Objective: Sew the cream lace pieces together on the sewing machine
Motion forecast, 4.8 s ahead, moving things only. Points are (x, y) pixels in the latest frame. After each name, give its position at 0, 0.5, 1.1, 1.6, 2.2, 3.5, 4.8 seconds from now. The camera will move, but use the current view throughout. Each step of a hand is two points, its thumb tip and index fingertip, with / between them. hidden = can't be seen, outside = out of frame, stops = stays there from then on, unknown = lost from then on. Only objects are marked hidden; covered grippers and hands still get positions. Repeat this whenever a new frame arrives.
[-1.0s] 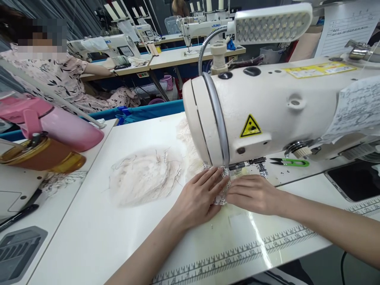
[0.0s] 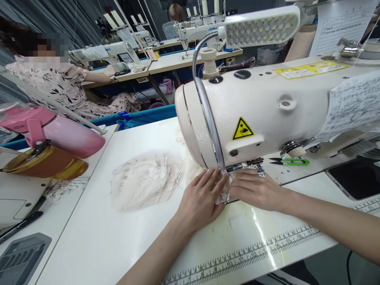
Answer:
cream lace piece: (220, 184) (220, 185) (211, 176) (208, 173) (205, 172) (203, 173) (201, 166)
left hand: (221, 199)/(228, 176) (221, 199)/(230, 175) (220, 194)/(225, 190) (215, 190)/(222, 184) (218, 193)/(227, 177) (221, 191)/(227, 179) (220, 189)/(223, 174)
right hand: (237, 187)/(232, 194) (240, 180)/(236, 184) (237, 185)/(231, 189) (237, 181)/(229, 188) (238, 176)/(230, 178) (238, 178)/(229, 177) (238, 181)/(226, 175)

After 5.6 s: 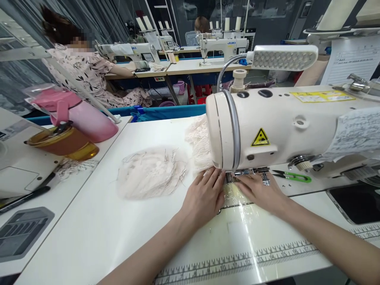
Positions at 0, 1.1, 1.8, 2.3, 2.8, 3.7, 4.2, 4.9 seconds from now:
cream lace piece: hidden hidden (146, 174) (149, 175) (29, 175) outside (227, 224) (230, 216)
left hand: (223, 190)/(225, 175) (151, 177)/(156, 175) (125, 162)/(125, 163) (134, 172)/(129, 165) outside (194, 214)/(190, 215) (225, 193)/(230, 185) (237, 203)/(233, 181)
right hand: (242, 184)/(234, 176) (245, 178)/(247, 174) (246, 178)/(249, 171) unknown

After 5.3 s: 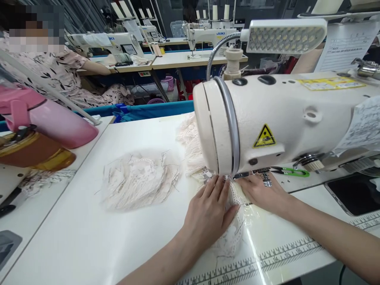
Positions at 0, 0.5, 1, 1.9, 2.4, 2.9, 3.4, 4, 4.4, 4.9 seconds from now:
cream lace piece: (230, 219) (230, 219) (229, 215) (226, 192) (222, 192) (222, 193) (222, 190) (219, 191) (219, 187) (219, 187)
left hand: (237, 205)/(230, 181) (238, 203)/(231, 180) (238, 208)/(234, 194) (239, 213)/(234, 209) (228, 210)/(233, 210) (225, 213)/(236, 202) (226, 212)/(236, 198) (221, 210)/(230, 200) (214, 205)/(225, 192) (218, 202)/(227, 186)
right hand: (247, 182)/(232, 178) (250, 182)/(234, 176) (250, 188)/(238, 192) (246, 203)/(239, 202) (243, 209)/(236, 202) (244, 203)/(237, 203) (243, 200)/(237, 198) (240, 203)/(233, 202) (234, 199)/(227, 201) (237, 193)/(230, 195)

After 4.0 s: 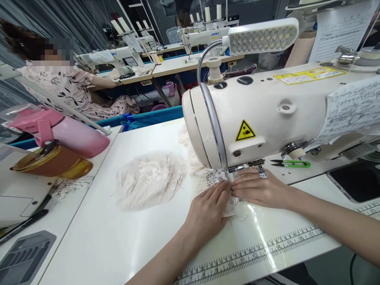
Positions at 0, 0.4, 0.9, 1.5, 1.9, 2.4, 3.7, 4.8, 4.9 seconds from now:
cream lace piece: (220, 187) (220, 184) (220, 183) (222, 183) (219, 181) (217, 177) (215, 176) (212, 175) (212, 174)
left hand: (224, 205)/(232, 195) (216, 200)/(226, 188) (221, 198)/(227, 182) (225, 197)/(232, 179) (227, 195)/(232, 178) (220, 195)/(230, 182) (224, 193)/(227, 176) (227, 196)/(232, 183) (225, 196)/(230, 182)
right hand: (240, 197)/(234, 196) (235, 194)/(228, 196) (237, 188)/(231, 190) (241, 181)/(234, 182) (242, 178)/(234, 177) (239, 184)/(229, 182) (237, 182)/(230, 186) (246, 175)/(235, 176) (243, 177)/(233, 177)

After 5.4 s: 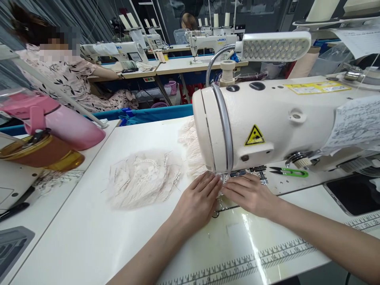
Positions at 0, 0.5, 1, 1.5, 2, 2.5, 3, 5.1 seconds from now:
cream lace piece: (209, 174) (208, 172) (207, 173) (206, 172) (206, 173) (202, 171) (198, 171) (211, 161)
left hand: (217, 195)/(225, 183) (221, 195)/(223, 180) (224, 195)/(226, 180) (225, 193)/(226, 180) (227, 198)/(229, 182) (224, 196)/(225, 180) (226, 196)/(224, 178) (126, 237)/(137, 225)
right hand: (233, 190)/(224, 190) (235, 188)/(226, 189) (243, 181)/(230, 181) (244, 179)/(227, 181) (235, 188)/(230, 181) (230, 191)/(226, 179) (231, 189)/(227, 176) unknown

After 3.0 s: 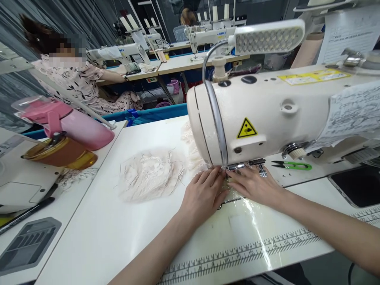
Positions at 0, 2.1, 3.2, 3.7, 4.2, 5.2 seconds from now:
cream lace piece: (201, 165) (213, 156) stops
cream lace piece: hidden hidden hidden hidden (142, 178) (192, 223)
left hand: (229, 188)/(227, 172) (139, 224)/(147, 215) (140, 221)/(146, 210) (141, 219)/(150, 208) (160, 176)/(158, 170) (199, 233)/(204, 238)

